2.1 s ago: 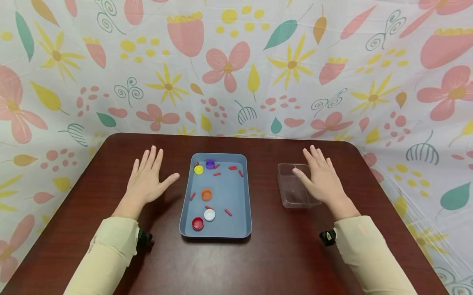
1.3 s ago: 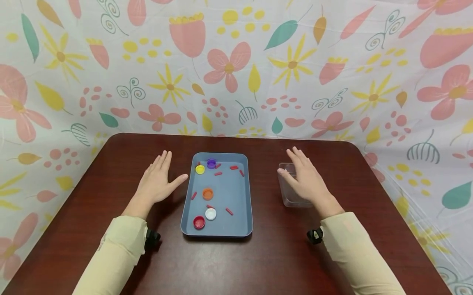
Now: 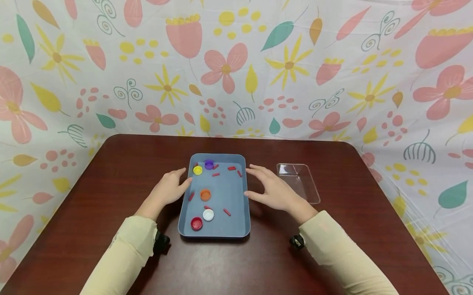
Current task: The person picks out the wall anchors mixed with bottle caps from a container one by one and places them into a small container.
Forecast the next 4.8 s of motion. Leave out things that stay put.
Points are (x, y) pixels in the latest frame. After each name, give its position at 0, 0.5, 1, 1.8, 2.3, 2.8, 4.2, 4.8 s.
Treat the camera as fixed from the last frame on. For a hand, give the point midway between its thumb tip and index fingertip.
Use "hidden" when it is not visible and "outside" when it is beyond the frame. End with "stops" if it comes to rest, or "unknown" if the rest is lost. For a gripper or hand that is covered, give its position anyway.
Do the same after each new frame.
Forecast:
red wall anchor: (227, 212) (227, 212) (227, 212) (227, 212) (227, 211) (228, 212) (244, 196) (267, 180)
right hand: (253, 182) (242, 195) (236, 207) (234, 212) (234, 213) (234, 215) (250, 197) (274, 182)

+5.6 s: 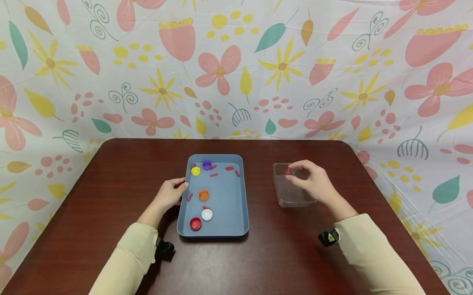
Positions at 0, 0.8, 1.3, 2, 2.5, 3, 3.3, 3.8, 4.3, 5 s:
red wall anchor: (288, 172) (290, 195) stops
right hand: (296, 173) (303, 172) (299, 172) (287, 173) (277, 175) (262, 179) (251, 181) (234, 186) (223, 191) (215, 199)

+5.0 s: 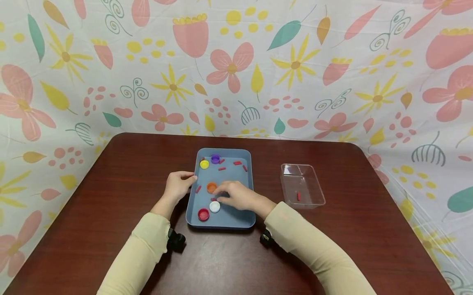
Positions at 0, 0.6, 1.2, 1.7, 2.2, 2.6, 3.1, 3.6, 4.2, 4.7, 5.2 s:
red wall anchor: (214, 199) (215, 200) (217, 201) (218, 201) (218, 200) (218, 197) (223, 194) (234, 189) (252, 183) (270, 180) (292, 178)
right hand: (222, 198) (221, 202) (224, 204) (225, 204) (227, 201) (228, 198) (232, 195) (243, 192) (261, 186) (280, 184) (303, 180)

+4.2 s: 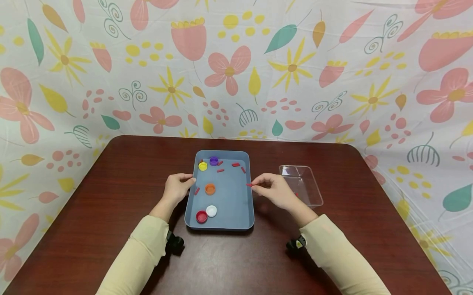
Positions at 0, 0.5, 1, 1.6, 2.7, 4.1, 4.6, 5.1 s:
red wall anchor: (251, 184) (268, 181) (290, 178) (300, 198) stops
right hand: (260, 187) (278, 184) (301, 181) (303, 182) (277, 178) (237, 180) (221, 181) (209, 183)

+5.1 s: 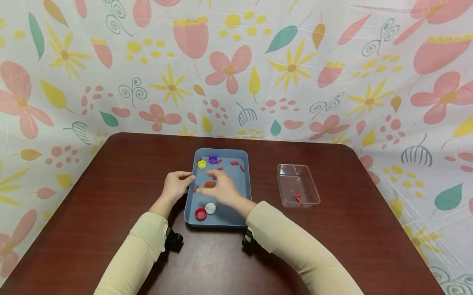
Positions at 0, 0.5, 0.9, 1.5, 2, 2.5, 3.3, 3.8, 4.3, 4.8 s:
red wall anchor: (196, 188) (196, 188) (196, 188) (196, 188) (196, 189) (196, 189) (196, 189) (199, 186) (207, 182) (220, 180)
right hand: (209, 181) (204, 184) (203, 187) (203, 189) (203, 190) (203, 190) (203, 192) (207, 187) (214, 184) (226, 182)

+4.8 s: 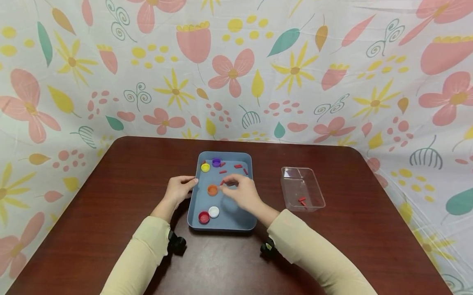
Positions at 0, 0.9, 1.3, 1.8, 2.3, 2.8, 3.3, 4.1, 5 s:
red wall anchor: (222, 183) (257, 180) (278, 177) (302, 177) (302, 195) stops
right hand: (229, 185) (265, 181) (285, 179) (309, 178) (311, 178) (304, 176) (289, 174) (264, 171) (251, 169)

